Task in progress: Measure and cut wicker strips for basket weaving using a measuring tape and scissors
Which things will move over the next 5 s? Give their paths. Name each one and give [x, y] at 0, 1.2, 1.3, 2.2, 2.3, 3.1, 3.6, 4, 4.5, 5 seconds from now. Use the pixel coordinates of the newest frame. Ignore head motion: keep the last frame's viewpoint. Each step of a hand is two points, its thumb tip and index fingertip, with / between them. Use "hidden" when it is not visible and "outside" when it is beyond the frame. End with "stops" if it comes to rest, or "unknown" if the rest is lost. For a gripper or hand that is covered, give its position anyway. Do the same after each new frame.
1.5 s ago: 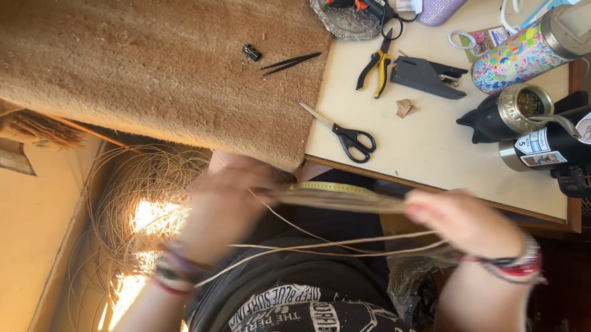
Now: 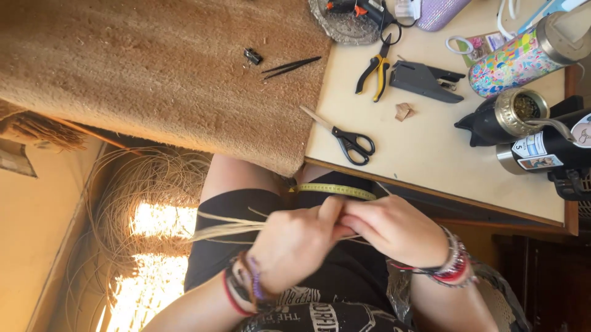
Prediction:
black-handled scissors: [343, 136] [343, 136] [343, 136] [341, 137] [342, 136] [332, 213] [334, 213] [339, 136] stops
bundle of wicker strips: [259, 226] [243, 234] [321, 213] [299, 189] [296, 185] [305, 206] [301, 204] [294, 196] [263, 156] [279, 158]
left hand: [354, 229]/[334, 216] [337, 225]/[316, 225] [316, 223]/[298, 224] [300, 197]/[296, 205] [296, 195]/[294, 203] [300, 215]/[294, 215] [299, 212]/[296, 235] [298, 205]/[298, 227] [266, 163]/[283, 177] [280, 167]/[299, 176]
right hand: [344, 222]/[346, 228] [334, 220]/[346, 224] [353, 216]/[348, 215] [360, 160]/[359, 134] [361, 158]/[358, 133] [331, 246]/[322, 226] [333, 243]/[329, 235] [356, 155]/[350, 135] [313, 212]/[307, 218] [302, 210]/[296, 213]

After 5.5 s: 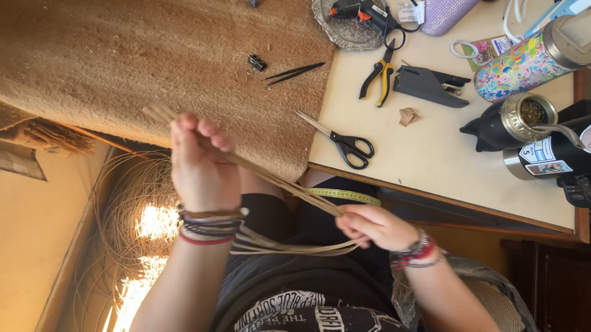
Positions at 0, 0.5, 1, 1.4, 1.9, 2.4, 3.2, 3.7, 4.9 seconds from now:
bundle of wicker strips: [282, 183] [327, 228] [317, 195] [269, 240] [320, 188] [333, 203] [333, 198] [252, 240] [315, 195]
left hand: [174, 127]/[191, 124] [337, 245]/[333, 200] [238, 193]/[223, 199] [361, 248]/[352, 213] [237, 190]/[218, 200] [271, 205]/[271, 205] [255, 205]/[255, 203] [353, 237]/[334, 234] [241, 194]/[232, 196]
right hand: [345, 214]/[351, 233] [339, 233]/[350, 239] [411, 219]/[422, 232] [353, 239]/[360, 244] [410, 220]/[422, 227] [395, 223]/[406, 229] [413, 213]/[428, 225] [358, 231]/[375, 234] [396, 213]/[407, 220]

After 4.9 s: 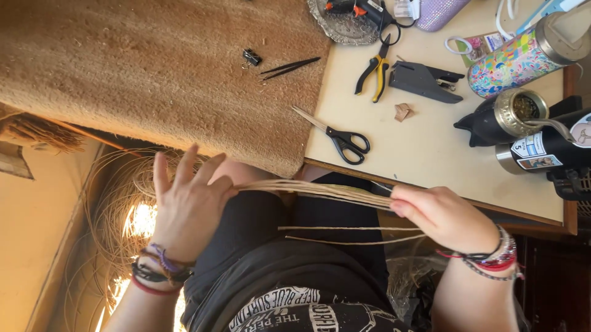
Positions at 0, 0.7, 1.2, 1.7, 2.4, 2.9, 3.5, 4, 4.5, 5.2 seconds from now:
black-handled scissors: [336, 136] [336, 136] [336, 136] [336, 136] [340, 138] [353, 148] [322, 204] [329, 196] [342, 134] [342, 134]
bundle of wicker strips: [312, 190] [305, 193] [316, 204] [303, 219] [286, 181] [260, 169] [296, 197] [295, 186] [293, 187] hidden
single long wicker strip: hidden hidden hidden hidden hidden hidden hidden hidden [339, 239] [269, 213]
left hand: [237, 189]/[228, 191] [236, 198]/[227, 200] [277, 210]/[272, 216] [298, 242]/[294, 187] [282, 190]/[280, 201] [256, 178]/[262, 191] [292, 204]/[291, 210] [292, 194]/[294, 218] [289, 195]/[290, 220] [235, 223]/[221, 211]
right hand: [393, 207]/[404, 214] [387, 208]/[370, 200] [368, 208]/[351, 196] [344, 221]/[356, 223] [359, 156]/[356, 128] [358, 170]/[363, 147] [322, 228]/[307, 221] [321, 224]/[322, 215] [347, 164]/[338, 159] [288, 228]/[278, 226]

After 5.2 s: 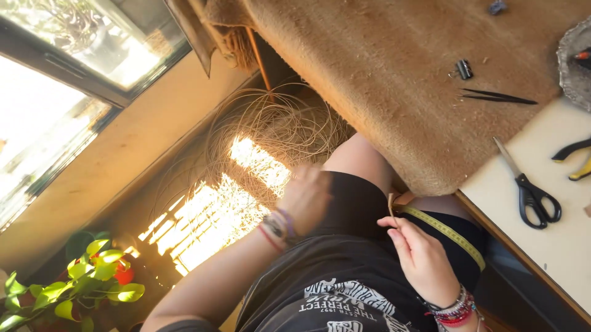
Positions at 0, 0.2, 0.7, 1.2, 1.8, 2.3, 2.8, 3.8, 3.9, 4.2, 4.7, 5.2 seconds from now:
yellow measuring tape: [443, 231] [443, 231] [431, 237] [385, 221] [355, 207] [337, 199] [344, 193] [369, 201] [372, 203] [365, 209] [404, 238] [377, 230]
single long wicker strip: [391, 208] [387, 209] [431, 226] [413, 233] [360, 210] [338, 198] [342, 187] [369, 203] [373, 205] [362, 211] [400, 236] [385, 236]
left hand: [332, 198]/[326, 181] [372, 214]/[369, 201] [414, 237]/[421, 228] [353, 204]/[345, 192] [354, 220]/[350, 208] [347, 220]/[344, 203] [341, 194]/[337, 186] [315, 149]/[307, 151] [303, 143]/[298, 145] [304, 153]/[287, 118] [387, 229]/[371, 222] [327, 192]/[329, 163]
right hand: [394, 232]/[382, 224] [405, 231]/[399, 213] [446, 244]/[443, 249] [430, 250]/[425, 257] [376, 219]/[370, 231] [356, 213]/[352, 223] [362, 204]/[358, 214] [424, 249]/[412, 253] [433, 263]/[423, 268] [427, 262]/[421, 265] [425, 258]/[416, 260] [455, 290]/[447, 290]

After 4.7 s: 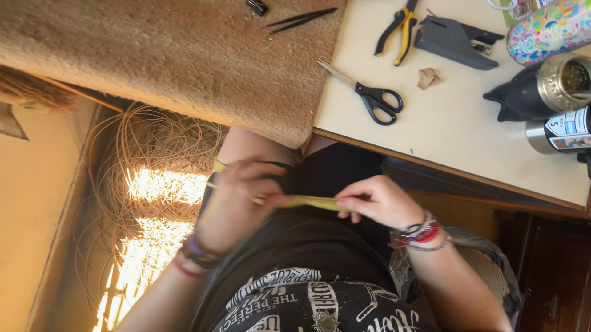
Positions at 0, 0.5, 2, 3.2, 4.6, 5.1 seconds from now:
yellow measuring tape: [307, 201] [288, 202] [269, 203] [339, 218] [309, 211] [309, 211]
single long wicker strip: [300, 202] [297, 204] [260, 208] [341, 213] [289, 171] [278, 172]
left hand: [290, 200]/[275, 201] [226, 192]/[211, 162] [359, 221]/[350, 221] [306, 213]/[304, 211] [350, 180]/[360, 195] [336, 202]/[348, 155]
right hand: [341, 203]/[335, 208] [378, 215]/[373, 218] [365, 225]/[364, 225] [416, 222]/[411, 223] [364, 179]/[362, 187] [346, 169]/[330, 192]

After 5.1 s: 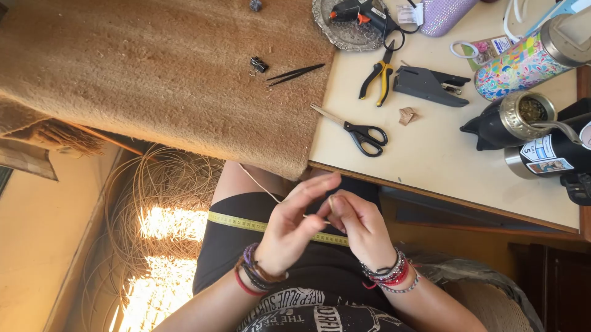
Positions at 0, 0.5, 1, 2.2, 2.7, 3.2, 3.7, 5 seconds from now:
yellow measuring tape: [259, 226] [259, 226] [259, 226] [259, 226] [259, 226] [259, 226] [259, 226] [282, 223]
single long wicker strip: [275, 199] [314, 218] [331, 206] [322, 206] [311, 207] [309, 202] [270, 199] [256, 192]
left hand: [323, 222]/[335, 183] [314, 193]/[329, 191] [186, 153]/[201, 140] [308, 216]/[298, 203] [314, 239]/[287, 159] [272, 211]/[263, 206] [260, 205]/[253, 208] [291, 222]/[278, 225]
right hand: [337, 197]/[323, 218] [330, 214]/[327, 226] [406, 222]/[398, 226] [346, 207]/[338, 211] [352, 211]/[348, 209] [353, 201]/[345, 208] [291, 195]/[283, 194] [314, 203]/[311, 201]

